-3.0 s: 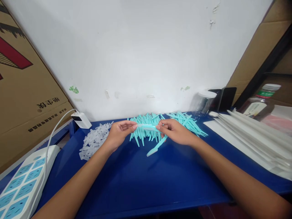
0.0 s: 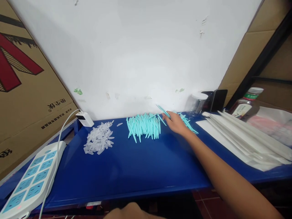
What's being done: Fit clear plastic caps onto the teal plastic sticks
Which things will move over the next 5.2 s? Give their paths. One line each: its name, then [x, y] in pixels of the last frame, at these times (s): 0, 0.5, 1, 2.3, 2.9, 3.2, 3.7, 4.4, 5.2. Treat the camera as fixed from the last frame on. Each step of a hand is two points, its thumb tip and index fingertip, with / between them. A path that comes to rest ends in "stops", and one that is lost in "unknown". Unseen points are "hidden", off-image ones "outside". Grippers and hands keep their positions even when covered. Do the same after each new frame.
small bunch of teal plastic sticks: [165, 113] [166, 112] [177, 108] hidden hidden hidden hidden hidden hidden
pile of capped teal sticks: [187, 123] [187, 123] [187, 123] [187, 123] [173, 119] [173, 118] [170, 117] [180, 124] [182, 129]
right hand: [163, 114]/[164, 120] [165, 113]/[165, 118] [176, 111]/[177, 110] [164, 121]/[169, 123] [168, 123]/[181, 113] [170, 121]/[181, 116] [171, 118]/[181, 116] [182, 125]/[197, 123] [159, 121]/[164, 124]

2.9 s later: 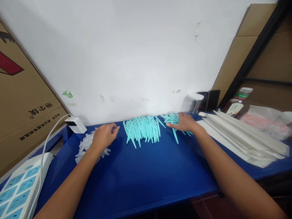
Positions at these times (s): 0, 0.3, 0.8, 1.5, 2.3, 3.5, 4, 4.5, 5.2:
pile of capped teal sticks: [176, 122] [174, 121] [172, 119] [185, 126] [193, 133] stops
bundle of teal plastic sticks: hidden hidden hidden hidden hidden [158, 125] [131, 134] [116, 131] [125, 133]
left hand: [119, 128]/[116, 130] [120, 129]/[117, 131] [122, 130]/[120, 132] [124, 131]/[122, 134] [121, 130]/[119, 133] [118, 127]/[116, 131] [135, 129]/[142, 132] [120, 122]/[126, 127] [128, 127]/[134, 134]
right hand: [167, 125]/[179, 114] [169, 123]/[179, 118] [170, 120]/[179, 118] [182, 127]/[196, 124] [158, 124]/[163, 127] [158, 127]/[162, 130] [133, 144]/[136, 144] [133, 142]/[136, 148] [132, 135]/[134, 137]

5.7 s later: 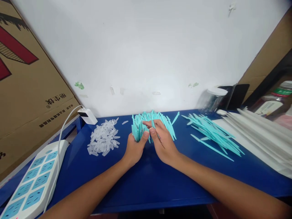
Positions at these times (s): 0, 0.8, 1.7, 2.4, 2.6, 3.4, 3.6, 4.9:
bundle of teal plastic sticks: [139, 132] [142, 131] [158, 120] stops
clear plastic cap: [125, 122] [125, 122] [125, 123] [124, 121] [122, 122] [131, 124] [133, 121] [137, 121]
left hand: [148, 131]/[146, 139] [146, 131]/[145, 146] [127, 121]/[128, 119] [124, 122]/[125, 121] [121, 123]/[124, 122] [132, 124]/[129, 125] [135, 122]/[134, 122] [136, 119]/[134, 118]
right hand: [151, 128]/[141, 122] [142, 133]/[147, 141] [151, 123]/[159, 130] [151, 123]/[156, 128] [151, 123]/[156, 127] stops

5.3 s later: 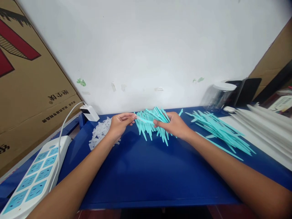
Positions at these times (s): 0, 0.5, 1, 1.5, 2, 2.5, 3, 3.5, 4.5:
bundle of teal plastic sticks: [162, 118] [160, 119] [208, 104] [202, 103] [165, 115] [162, 117] [161, 119] [162, 118] [161, 122]
clear plastic cap: hidden hidden hidden hidden hidden [135, 126] [142, 121] [142, 120] [149, 125]
left hand: [137, 117]/[135, 116] [141, 120]/[139, 119] [121, 121]/[118, 122] [122, 126]/[121, 127] [121, 134]/[117, 132] [137, 126]/[134, 128] [142, 119]/[140, 118] [141, 117]/[141, 120] [147, 124]/[144, 129]
right hand: [154, 123]/[157, 127] [152, 125]/[155, 129] [203, 110]/[209, 114] [196, 106]/[204, 112] [162, 119]/[169, 122] [159, 120]/[165, 128] [158, 123]/[161, 131] [158, 123]/[162, 132] [155, 127]/[159, 136]

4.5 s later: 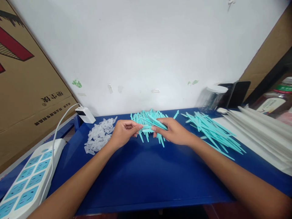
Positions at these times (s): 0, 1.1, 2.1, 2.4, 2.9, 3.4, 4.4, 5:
bundle of teal plastic sticks: [157, 123] [173, 111] [160, 119] [160, 119] [155, 124] [156, 123] [156, 125] [152, 128]
clear plastic cap: hidden hidden hidden hidden hidden [114, 120] [140, 128] [145, 131]
left hand: [144, 126]/[140, 131] [120, 138]/[117, 134] [143, 126]/[144, 128] [143, 126]/[143, 128] [146, 129]/[145, 131] [118, 122]/[115, 124] [141, 125]/[139, 126] [146, 128]/[141, 125]
right hand: [152, 129]/[155, 137] [171, 113]/[174, 119] [157, 121]/[160, 127] [157, 122]/[161, 127] [152, 126]/[158, 132] [155, 122]/[159, 124] [153, 128]/[165, 128] [149, 131]/[160, 132]

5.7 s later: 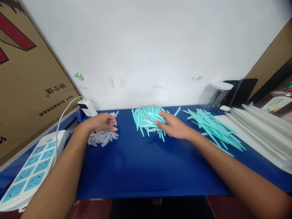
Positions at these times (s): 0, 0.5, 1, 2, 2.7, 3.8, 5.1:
bundle of teal plastic sticks: [156, 120] [157, 121] [155, 123] [154, 124] [153, 128] [155, 122] [153, 125]
clear plastic cap: hidden [123, 126] [138, 117] [139, 114] [142, 120] hidden hidden
clear plastic cap: hidden hidden hidden hidden hidden [121, 126] [143, 120]
left hand: [117, 130]/[115, 127] [125, 129]/[123, 129] [138, 115]/[139, 118] [135, 111]/[136, 112] [142, 115]/[140, 119] [124, 131]/[123, 125] [145, 121]/[143, 120]
right hand: [154, 122]/[160, 121] [154, 122]/[160, 122] [151, 125]/[161, 127] [151, 126]/[161, 128] [150, 130]/[157, 133] [154, 122]/[162, 124] [150, 126]/[161, 127]

